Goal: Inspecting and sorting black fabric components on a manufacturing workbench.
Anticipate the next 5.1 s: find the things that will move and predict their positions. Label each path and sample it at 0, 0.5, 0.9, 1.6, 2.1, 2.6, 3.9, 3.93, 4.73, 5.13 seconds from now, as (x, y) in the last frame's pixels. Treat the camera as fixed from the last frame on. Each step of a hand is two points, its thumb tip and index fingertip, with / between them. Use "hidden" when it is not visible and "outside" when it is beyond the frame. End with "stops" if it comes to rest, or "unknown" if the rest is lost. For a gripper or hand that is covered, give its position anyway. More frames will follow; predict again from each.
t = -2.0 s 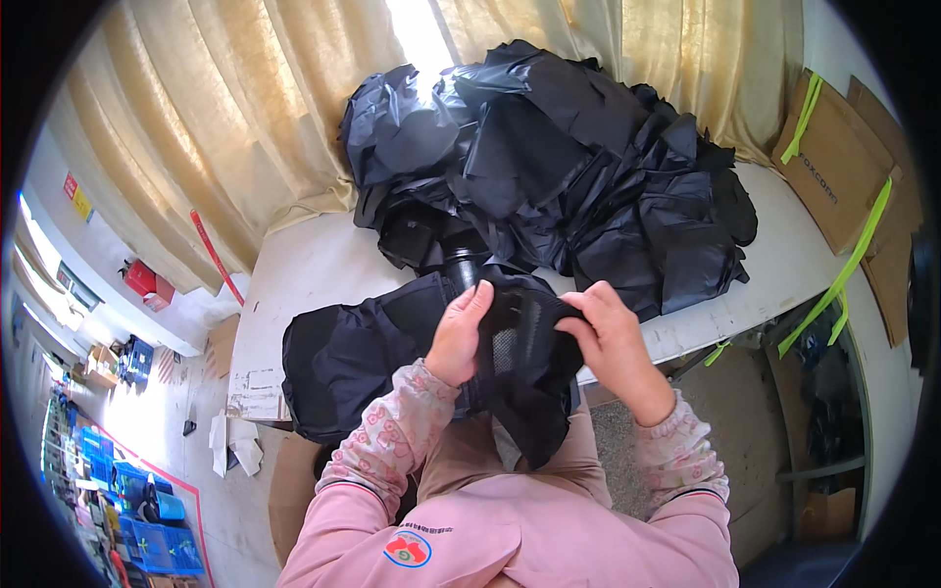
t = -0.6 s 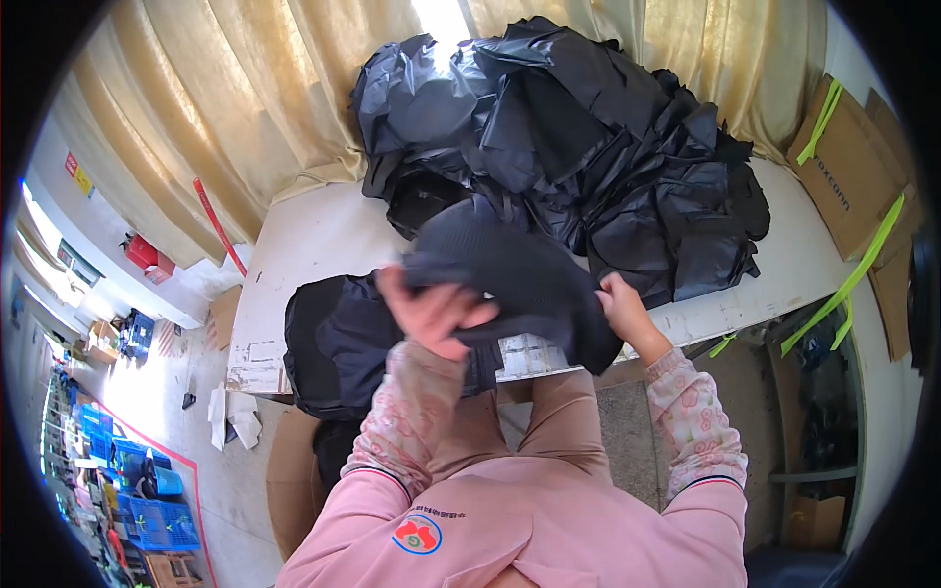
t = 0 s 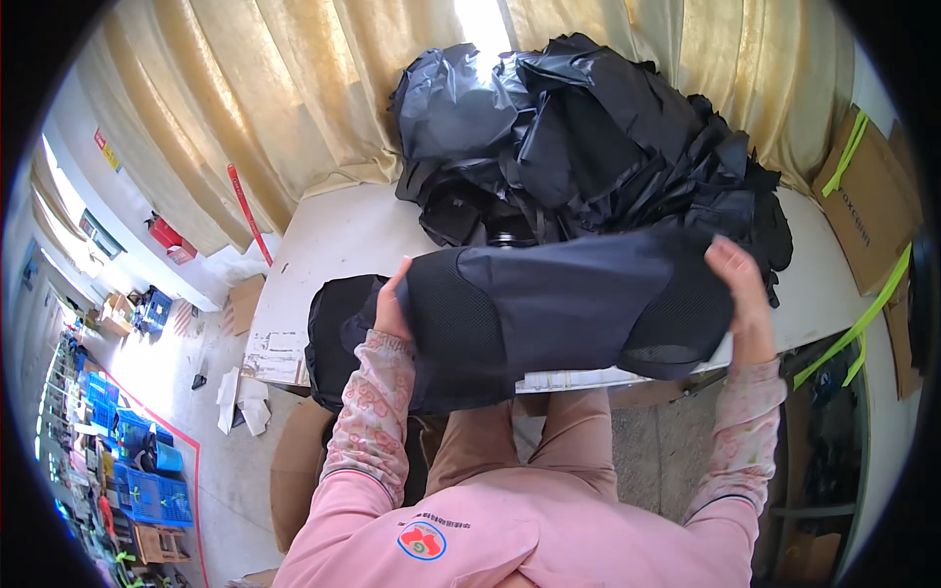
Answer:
black fabric panel with mesh ends: (566, 306) (416, 320) (420, 296) (392, 342) (397, 334) stops
black fabric panel with mesh ends: (704, 261) (704, 261) (704, 261) (704, 261) (704, 261) (679, 293) (688, 314) (685, 316) (588, 316) (546, 310)
left hand: (401, 263)/(427, 261) (396, 283)/(410, 272) (437, 345)/(438, 323) (309, 344)/(294, 317) (484, 405)/(483, 357) (514, 389)/(517, 353) (565, 337)/(557, 298) (565, 337)/(553, 289) (567, 260)/(554, 257) (555, 285)/(541, 290)
right hand: (705, 253)/(698, 238) (299, 155)/(344, 114) (344, 98)/(373, 101) (476, 339)/(494, 317) (594, 298)/(616, 272) (613, 355)/(633, 326) (655, 310)/(642, 314) (641, 324)/(628, 328) (667, 305)/(673, 267) (601, 310)/(581, 277)

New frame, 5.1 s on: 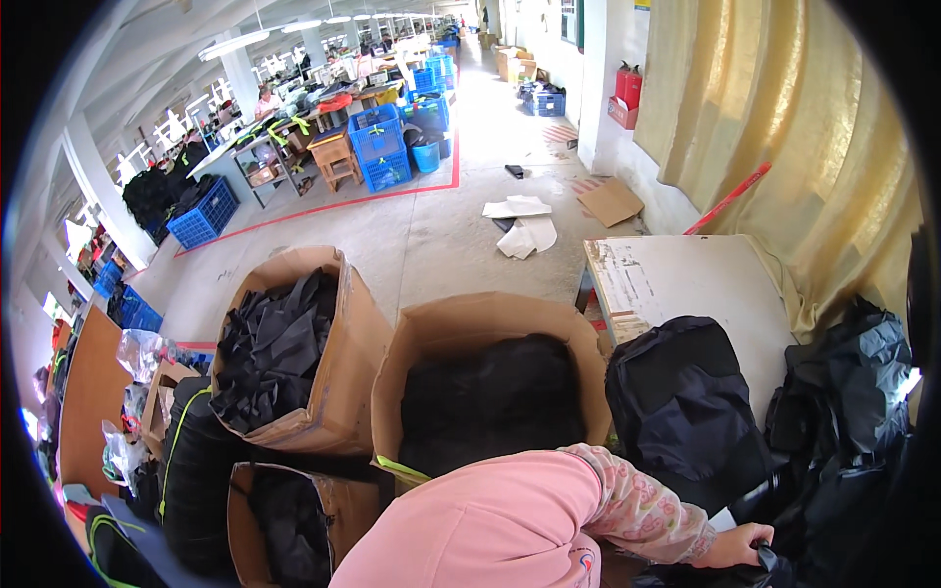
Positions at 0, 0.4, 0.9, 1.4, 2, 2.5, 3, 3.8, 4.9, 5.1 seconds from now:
black fabric panel with mesh ends: (757, 570) (755, 567) outside outside (740, 578) (757, 556) (797, 560) (800, 500) (779, 576) (785, 565)
left hand: (767, 564)/(762, 553) outside/(763, 555) (726, 585)/(752, 571) outside (770, 556)/(774, 554) (800, 469)/(801, 481) (769, 494)/(773, 495) (746, 491)/(758, 507) (707, 557)/(687, 585) (720, 536)/(728, 544)
right hand: outside/(769, 579) (748, 577)/(759, 574) outside/(737, 578) outside outside/(777, 584) outside/(774, 587) unknown

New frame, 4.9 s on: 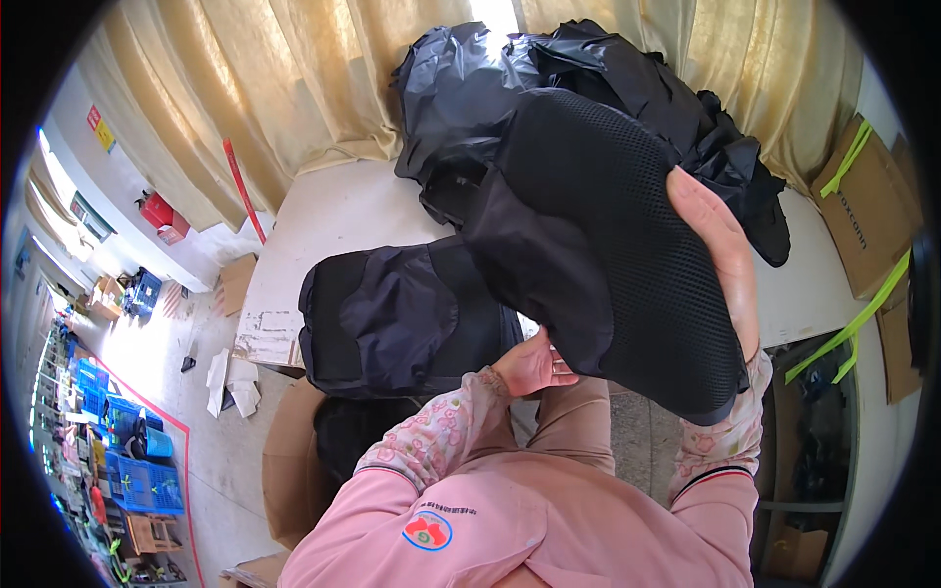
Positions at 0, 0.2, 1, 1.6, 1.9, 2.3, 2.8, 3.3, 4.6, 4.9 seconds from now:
black fabric panel with mesh ends: (581, 257) (565, 251) (501, 265) (391, 294) (393, 314) (403, 315) stops
left hand: (547, 323)/(581, 340) (519, 314)/(540, 297) (333, 268)/(353, 262) (273, 291)/(264, 282) (474, 404)/(484, 352) (465, 399)/(492, 353) (464, 400)/(484, 356) (462, 309)/(471, 279) (512, 365)/(513, 330) (513, 367)/(516, 335)
right hand: (686, 178)/(647, 174) (717, 176)/(681, 169) (644, 278)/(639, 231) (486, 295)/(490, 254) (474, 296)/(496, 282) (504, 179)/(502, 194) (505, 184)/(500, 193) (595, 322)/(591, 326) (522, 372)/(535, 361) (524, 374)/(536, 367)

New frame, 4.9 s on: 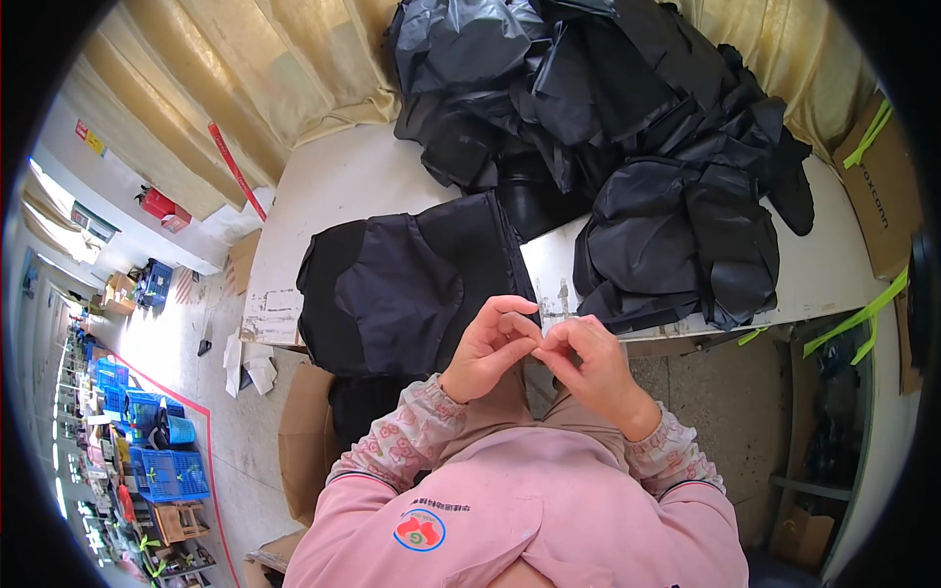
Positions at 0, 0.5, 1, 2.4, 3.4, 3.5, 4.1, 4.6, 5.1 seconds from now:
left hand: (530, 345)/(533, 309) (535, 347)/(532, 306) (536, 328)/(535, 292) (540, 352)/(536, 336) (536, 350)/(531, 326) (532, 345)/(526, 325) (532, 349)/(532, 336) (531, 352)/(534, 340) (528, 345)/(519, 303)
right hand: (542, 354)/(555, 347) (568, 346)/(587, 341) (719, 289)/(717, 292) (562, 346)/(559, 344) (558, 343)/(560, 340) (556, 345)/(563, 338) (546, 348)/(559, 341) (548, 353)/(564, 349) (635, 292)/(645, 299)

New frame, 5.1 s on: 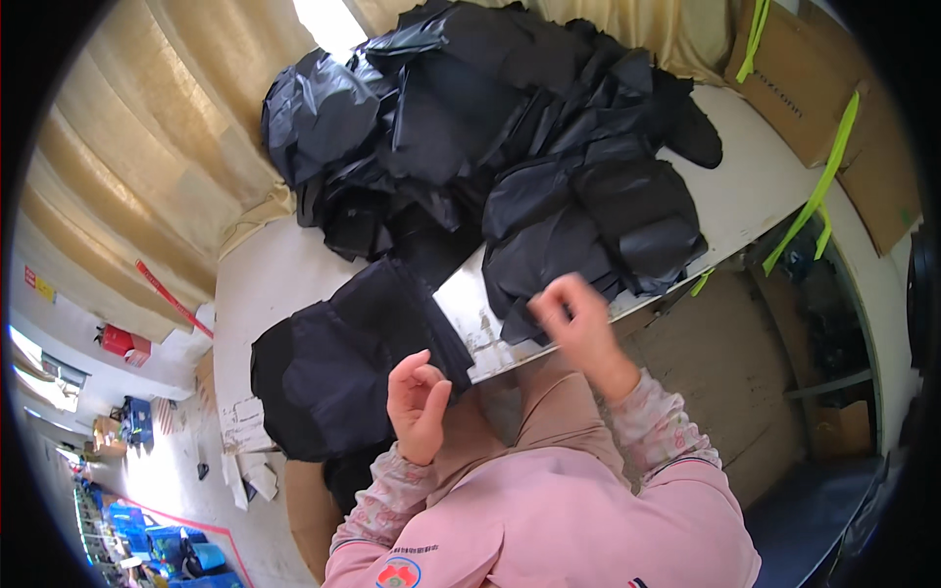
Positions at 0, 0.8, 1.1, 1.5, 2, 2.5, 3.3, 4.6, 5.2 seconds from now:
black fabric panel with mesh ends: (591, 235) (563, 265) (526, 359) (490, 323) (519, 351) (467, 359) (435, 321) (424, 213) (377, 244)
left hand: (451, 388)/(426, 354) (450, 271)/(428, 250) (483, 317)/(488, 287) (418, 273)/(422, 271) (506, 384)/(510, 343) (418, 360)/(433, 337) (366, 270)/(383, 269) (535, 375)/(465, 331) (342, 332)/(354, 309)
right hand: (538, 303)/(552, 305) (561, 301)/(543, 281) (586, 334)/(572, 318) (580, 349)/(572, 298) (582, 253)/(573, 240) (550, 317)/(539, 292) (495, 303)/(488, 275) (465, 124)/(459, 139) (455, 200)/(467, 197)

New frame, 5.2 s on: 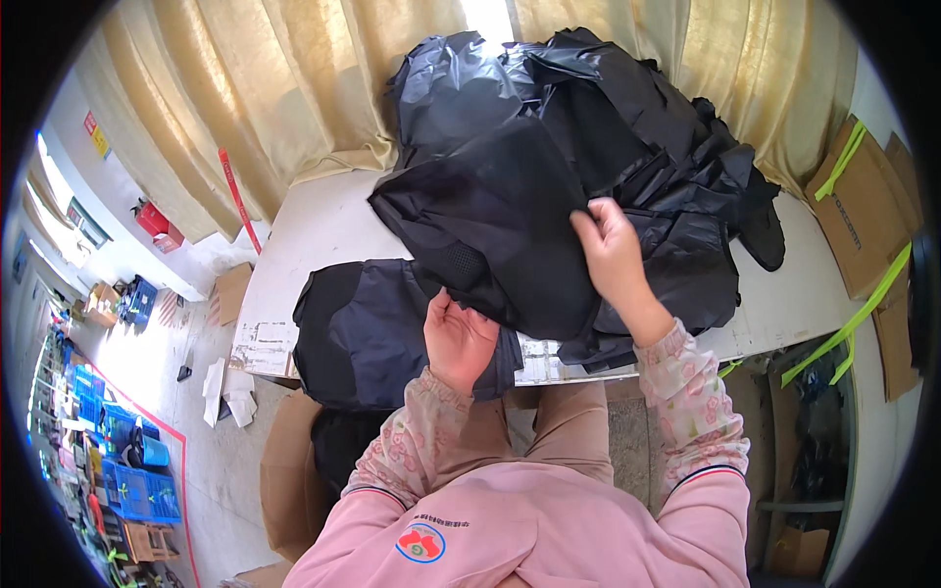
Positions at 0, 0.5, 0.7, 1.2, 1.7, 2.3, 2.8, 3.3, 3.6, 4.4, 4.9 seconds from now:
black fabric panel with mesh ends: (493, 228) (490, 291) (475, 339) (519, 287) (391, 268) (394, 326) (403, 323) stops
black fabric panel with shiny lining: (679, 276) (679, 276) (679, 276) (679, 276) (679, 276) (679, 276) (679, 276) (679, 276) (679, 276) (695, 285) (711, 283)
left hand: (430, 294)/(456, 276) (434, 296)/(462, 284) (329, 309)/(366, 300) (391, 302)/(397, 299) (284, 301)/(286, 296) (465, 414)/(477, 362) (452, 406)/(480, 365) (453, 407)/(482, 366) (464, 410)/(479, 360) (577, 315)/(577, 299) (599, 314)/(602, 282)
right hand: (576, 218)/(584, 219) (557, 262)/(565, 255) (600, 276)/(604, 273) (614, 173)/(596, 149) (468, 200)/(460, 156) (464, 299)/(481, 299) (473, 220)/(488, 239) (506, 211)/(505, 216) (533, 330)/(537, 306) (621, 351)/(627, 343) (647, 306)/(656, 299)

